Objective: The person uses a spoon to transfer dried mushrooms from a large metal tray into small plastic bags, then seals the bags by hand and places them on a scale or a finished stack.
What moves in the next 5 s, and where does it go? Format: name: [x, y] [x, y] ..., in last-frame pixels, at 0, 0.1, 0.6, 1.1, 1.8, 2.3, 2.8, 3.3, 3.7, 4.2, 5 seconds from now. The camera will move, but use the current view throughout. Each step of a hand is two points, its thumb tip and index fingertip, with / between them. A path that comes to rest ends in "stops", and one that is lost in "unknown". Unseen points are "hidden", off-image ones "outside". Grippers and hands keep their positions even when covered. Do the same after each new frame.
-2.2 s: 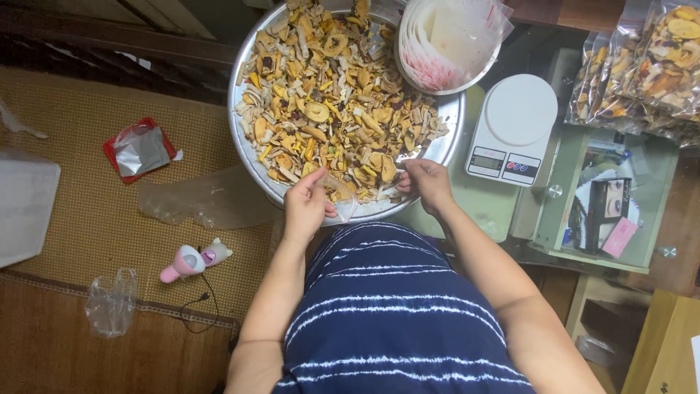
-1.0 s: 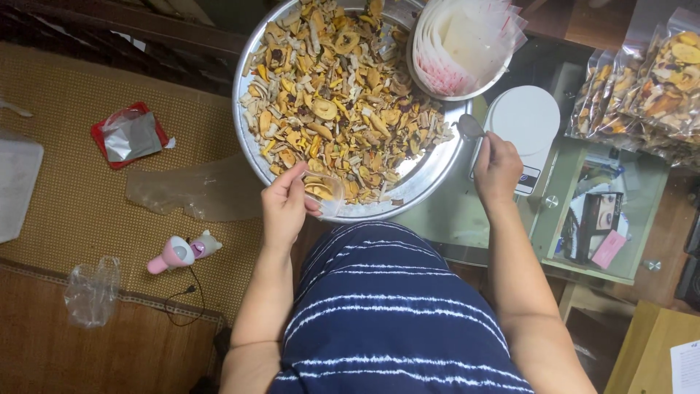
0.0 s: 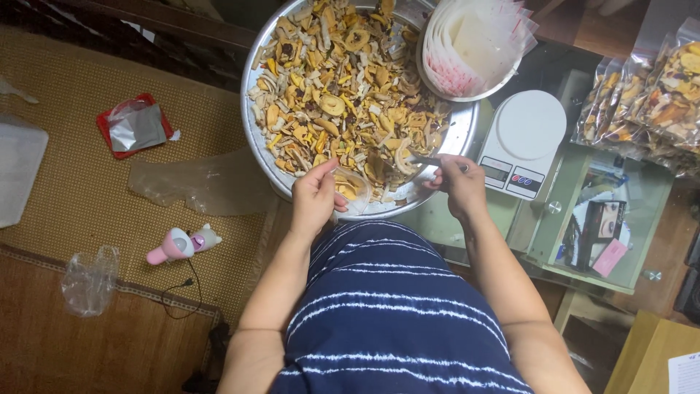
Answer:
clear zip bag with red seal: [351, 192] [355, 189] [356, 187] [339, 195] [353, 190] [367, 191] [342, 184] [323, 187] [357, 205] [365, 175] [376, 200]
metal spoon: [427, 161] [429, 159] [380, 176] [460, 146] [433, 158] [382, 188] [428, 150] [422, 168] [413, 157] stops
left hand: [330, 174]/[335, 154] [334, 174]/[338, 153] [331, 170]/[335, 150] [309, 176]/[314, 153] [328, 173]/[332, 154] [341, 173]/[346, 152] [312, 173]/[316, 149] [292, 163]/[306, 144] [342, 179]/[369, 170] [349, 185]/[355, 153] [368, 181]/[378, 174]
right hand: [445, 158]/[439, 156] [447, 155]/[441, 154] [400, 184]/[392, 175] [467, 148]/[467, 146] [451, 154]/[446, 153] [393, 196]/[385, 190] [457, 161]/[448, 161] [433, 173]/[435, 171] [373, 219]/[373, 163] [382, 170]/[378, 168] [394, 173]/[398, 163]

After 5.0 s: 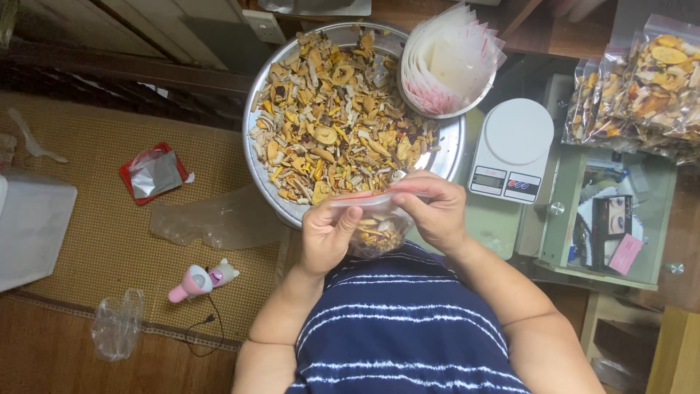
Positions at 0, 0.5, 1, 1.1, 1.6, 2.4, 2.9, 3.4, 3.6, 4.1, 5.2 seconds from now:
clear zip bag with red seal: [374, 223] [377, 228] [375, 235] [376, 235] [377, 239] [374, 234] [374, 235] [374, 237] [376, 238] [377, 239] [364, 182]
left hand: [364, 207]/[374, 199] [380, 225]/[376, 208] [378, 227]/[377, 220] [378, 228]/[376, 220] [377, 228]/[375, 222] [378, 221]/[375, 215] [379, 227]/[372, 218] [380, 229]/[371, 221] [381, 229]/[372, 221] [381, 228]/[375, 222] [374, 200]/[366, 182]
right hand: [389, 197]/[392, 187] [381, 214]/[387, 204] [381, 223]/[385, 216] [381, 225]/[385, 218] [382, 227]/[384, 224] [375, 222]/[382, 215] [378, 224]/[381, 215] [379, 225]/[382, 219] [380, 225]/[383, 219] [380, 223]/[385, 220] [377, 175]/[385, 159]

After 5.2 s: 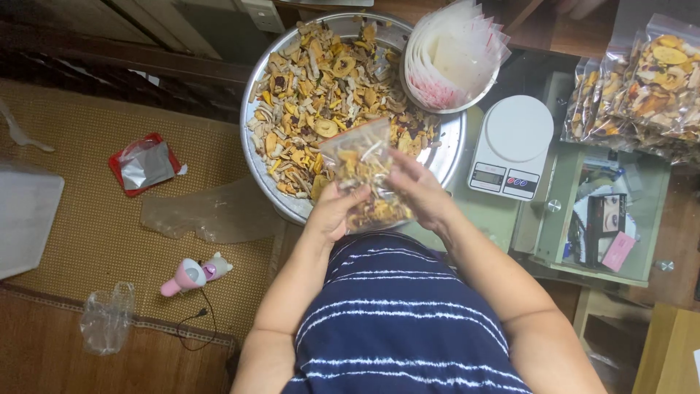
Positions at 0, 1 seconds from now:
left hand: [376, 195]/[367, 178] [320, 161]/[350, 165]
right hand: [381, 171]/[387, 155] [382, 200]/[379, 200]

